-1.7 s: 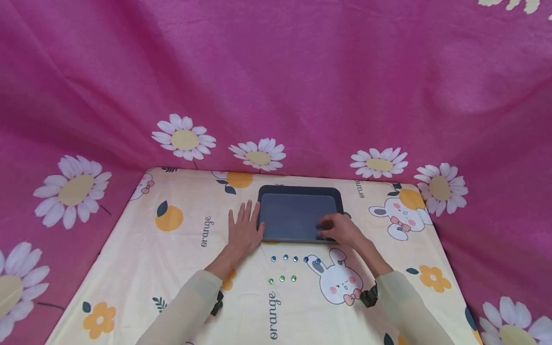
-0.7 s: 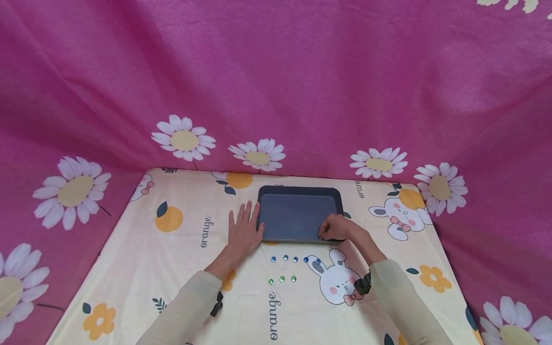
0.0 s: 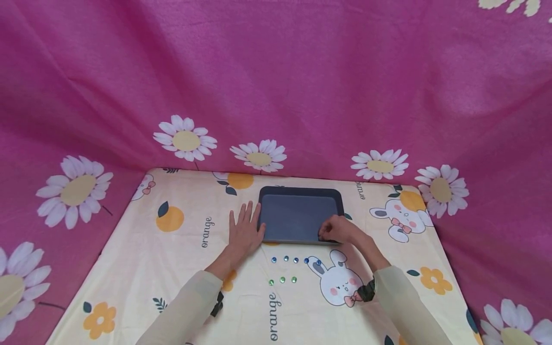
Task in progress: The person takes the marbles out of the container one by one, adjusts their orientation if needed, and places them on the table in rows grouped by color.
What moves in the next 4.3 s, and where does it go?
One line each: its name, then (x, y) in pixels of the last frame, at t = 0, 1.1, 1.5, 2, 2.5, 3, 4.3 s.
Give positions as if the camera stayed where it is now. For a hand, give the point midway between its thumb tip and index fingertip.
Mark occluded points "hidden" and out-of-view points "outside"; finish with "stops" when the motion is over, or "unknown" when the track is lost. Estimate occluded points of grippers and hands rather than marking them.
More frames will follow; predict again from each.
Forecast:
green glass marble: (321, 236) (328, 243) (324, 263) (315, 274) (311, 280) (308, 280) (306, 281)
right hand: (323, 233) (329, 240) (326, 259) (316, 274) (312, 278) (310, 277) (314, 267)

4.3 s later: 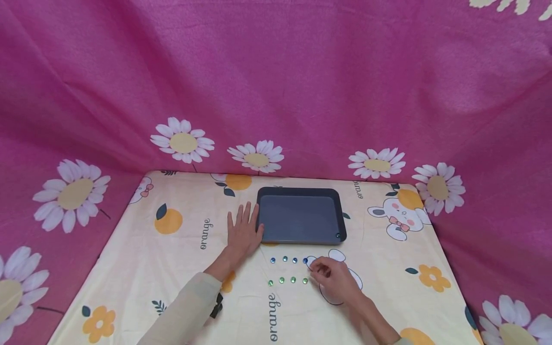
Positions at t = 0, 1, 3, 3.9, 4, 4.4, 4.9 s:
green glass marble: (337, 235) hidden hidden (334, 226) (336, 228) (335, 238) (327, 256)
right hand: (313, 267) (331, 225) (334, 226) (334, 224) (335, 224) (335, 232) (327, 254)

